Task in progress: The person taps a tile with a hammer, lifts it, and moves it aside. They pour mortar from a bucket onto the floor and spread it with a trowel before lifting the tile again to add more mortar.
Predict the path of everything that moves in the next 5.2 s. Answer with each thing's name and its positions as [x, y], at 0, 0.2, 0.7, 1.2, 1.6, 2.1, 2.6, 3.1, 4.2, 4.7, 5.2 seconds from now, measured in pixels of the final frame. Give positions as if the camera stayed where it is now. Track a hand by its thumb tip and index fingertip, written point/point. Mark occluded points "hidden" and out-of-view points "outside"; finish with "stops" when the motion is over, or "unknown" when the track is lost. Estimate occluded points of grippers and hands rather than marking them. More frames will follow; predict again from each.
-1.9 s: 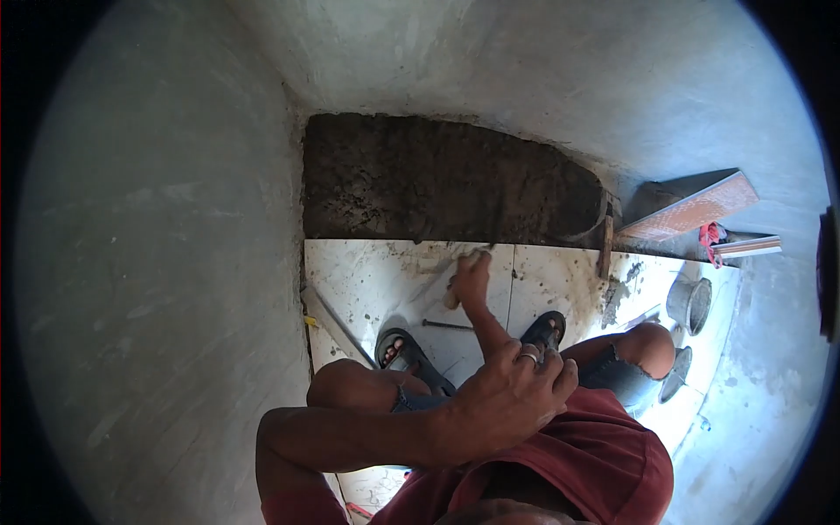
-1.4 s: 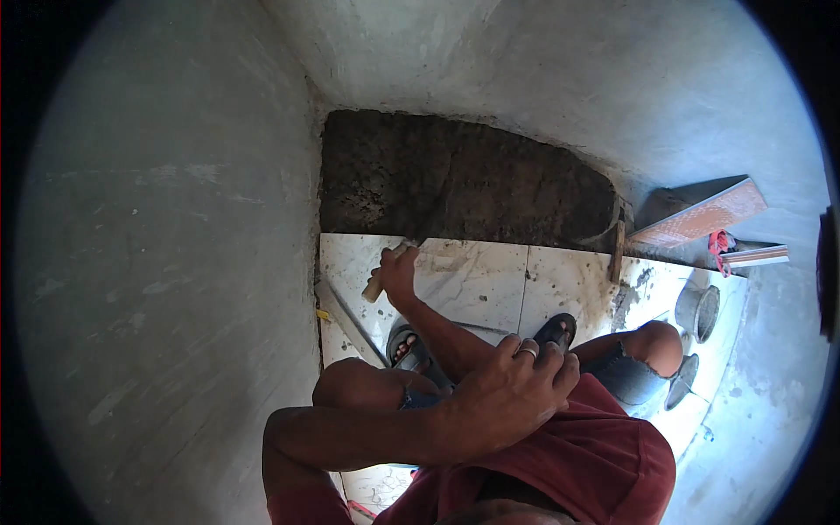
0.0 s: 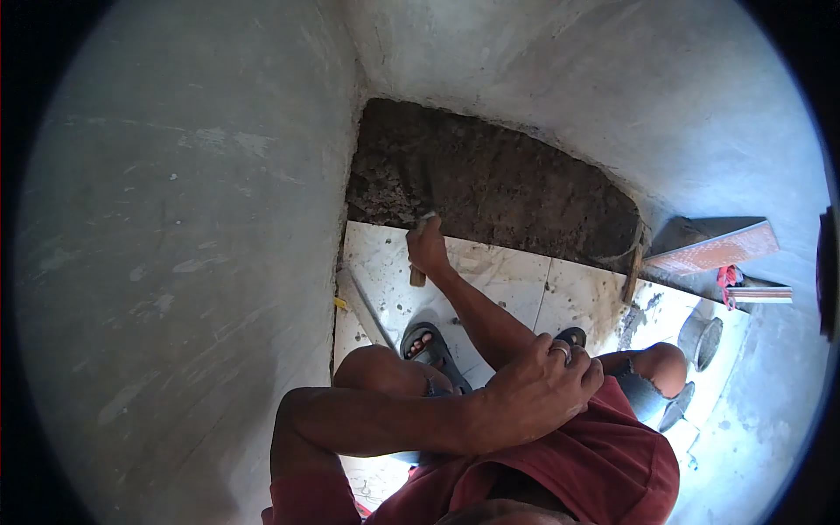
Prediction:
trowel with wooden handle: [424, 214] [471, 210] [461, 204] [437, 230] [439, 229] [433, 223] [421, 227] [413, 214] [422, 150] [401, 222] [394, 209]
left hand: [576, 398]/[590, 357] [570, 395]/[586, 357] [577, 398]/[595, 369] [582, 398]/[597, 369] [584, 401]/[598, 375] [583, 398]/[593, 373] [579, 395]/[586, 374] [578, 396]/[586, 373] [600, 391]/[637, 357] [617, 376]/[640, 334] [613, 378]/[638, 339]
right hand: [415, 228]/[433, 220] [443, 222]/[459, 217] [436, 221]/[452, 216] [422, 249]/[439, 235] [427, 255]/[439, 238] [438, 239]/[443, 228] [432, 244]/[438, 234] [425, 236]/[432, 226] [435, 161]/[441, 157] [412, 213]/[427, 221] [415, 206]/[420, 199]

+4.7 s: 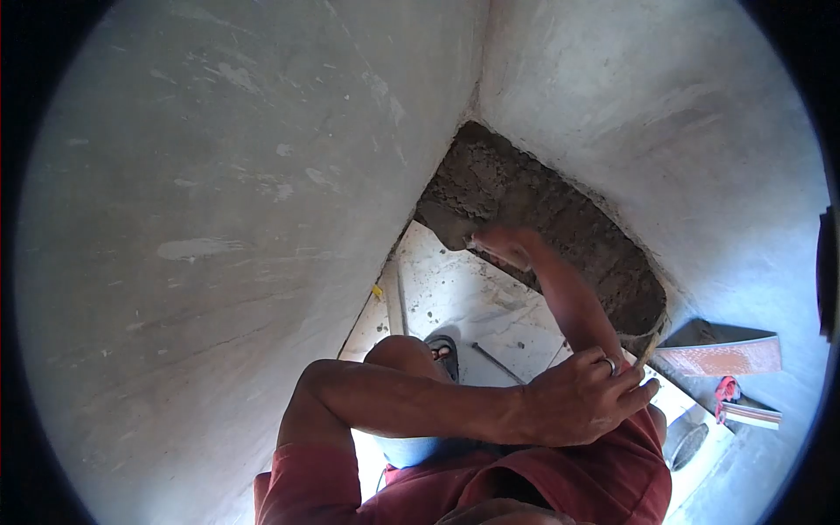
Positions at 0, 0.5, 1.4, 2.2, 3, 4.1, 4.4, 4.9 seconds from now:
trowel with wooden handle: [465, 238] [464, 224] [485, 259] [581, 290] [583, 268] [516, 199] [478, 185] [476, 211]
left hand: [624, 407]/[652, 375] [619, 411]/[648, 382] [609, 418]/[639, 390] [598, 409]/[625, 386] [549, 441]/[548, 431] [524, 431]/[539, 419] [513, 422]/[521, 412] [522, 409]/[531, 400]
right hand: [479, 233]/[487, 245] [483, 227]/[488, 224] [507, 268]/[512, 266] [590, 292]/[594, 292] [597, 289]/[600, 282] [518, 200]/[515, 208] [478, 193]/[478, 199] [478, 217]/[484, 226]

